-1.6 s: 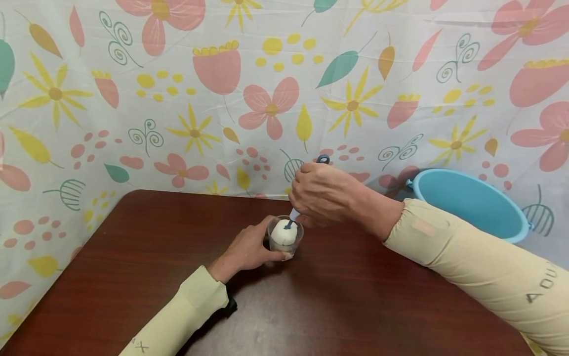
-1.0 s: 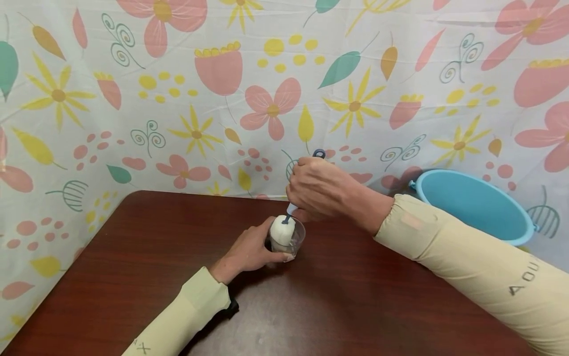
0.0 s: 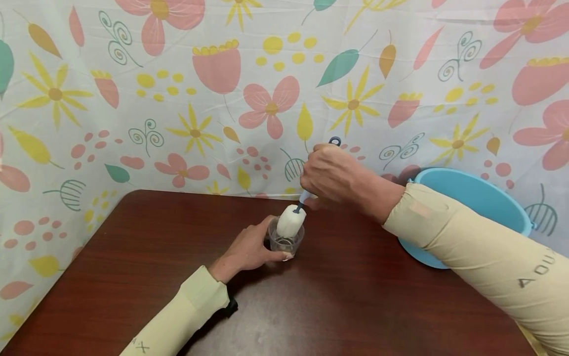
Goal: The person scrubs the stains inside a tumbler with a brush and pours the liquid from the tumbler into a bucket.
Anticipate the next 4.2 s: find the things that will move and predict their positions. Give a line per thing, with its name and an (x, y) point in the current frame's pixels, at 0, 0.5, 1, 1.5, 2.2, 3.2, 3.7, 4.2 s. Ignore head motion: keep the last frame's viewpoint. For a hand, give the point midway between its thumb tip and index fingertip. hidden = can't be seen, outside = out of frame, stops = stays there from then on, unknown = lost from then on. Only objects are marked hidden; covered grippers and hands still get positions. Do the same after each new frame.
sponge brush with blue handle: (305, 196) (312, 201) (310, 202) (299, 212) (293, 216) (294, 207) (296, 198) (303, 201)
right hand: (323, 192) (328, 198) (324, 199) (314, 198) (308, 201) (310, 192) (315, 188) (321, 188)

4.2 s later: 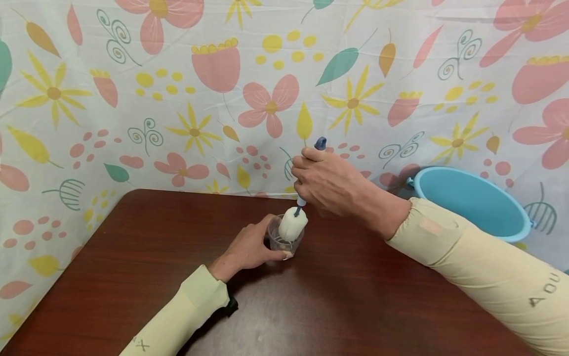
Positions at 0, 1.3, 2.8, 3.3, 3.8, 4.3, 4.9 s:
sponge brush with blue handle: (302, 200) (302, 207) (292, 203) (290, 200) (295, 199) (302, 200) (305, 205)

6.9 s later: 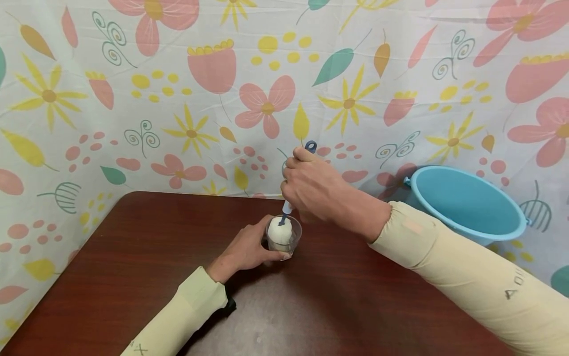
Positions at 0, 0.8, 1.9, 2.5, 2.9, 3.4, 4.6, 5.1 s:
sponge brush with blue handle: (288, 206) (288, 201) (302, 204) (306, 208) (303, 211) (294, 211) (288, 203) (291, 210)
right hand: (310, 195) (309, 191) (322, 194) (326, 199) (324, 202) (315, 204) (309, 194) (308, 199)

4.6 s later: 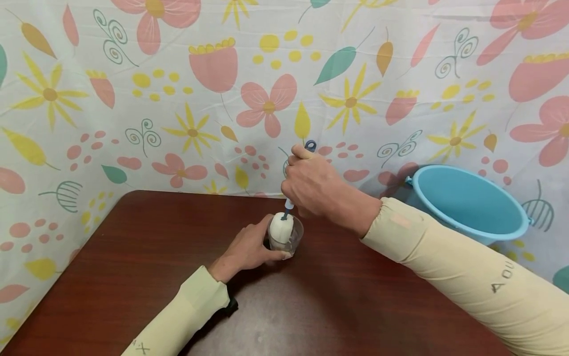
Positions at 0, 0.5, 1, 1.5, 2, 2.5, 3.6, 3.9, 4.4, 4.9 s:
sponge brush with blue handle: (290, 203) (292, 209) (288, 218) (287, 219) (291, 213) (293, 204) (300, 201) (302, 203) stops
right hand: (311, 193) (310, 198) (304, 205) (302, 207) (309, 201) (314, 194) (319, 188) (321, 190) (322, 193) (318, 199)

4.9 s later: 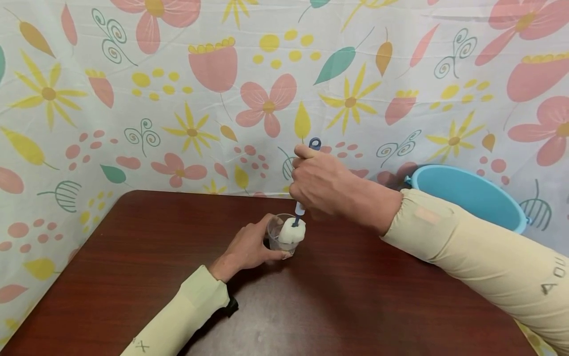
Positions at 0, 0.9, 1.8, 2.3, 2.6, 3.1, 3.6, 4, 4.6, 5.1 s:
sponge brush with blue handle: (300, 207) (292, 207) (286, 200) (288, 198) (291, 197) (295, 197) (304, 202) (308, 203) (310, 207) (305, 207)
right hand: (318, 198) (310, 199) (306, 192) (309, 188) (313, 191) (318, 190) (325, 193) (329, 193) (330, 198) (323, 201)

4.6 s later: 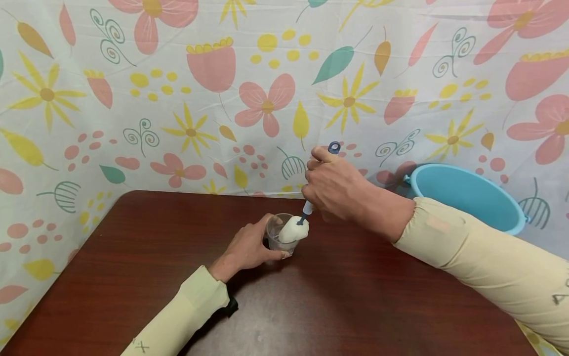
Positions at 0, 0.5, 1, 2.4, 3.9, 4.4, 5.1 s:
sponge brush with blue handle: (309, 207) (304, 207) (301, 206) (288, 200) (301, 192) (308, 197) (310, 202)
right hand: (329, 198) (322, 200) (320, 202) (309, 187) (318, 181) (325, 183) (325, 192)

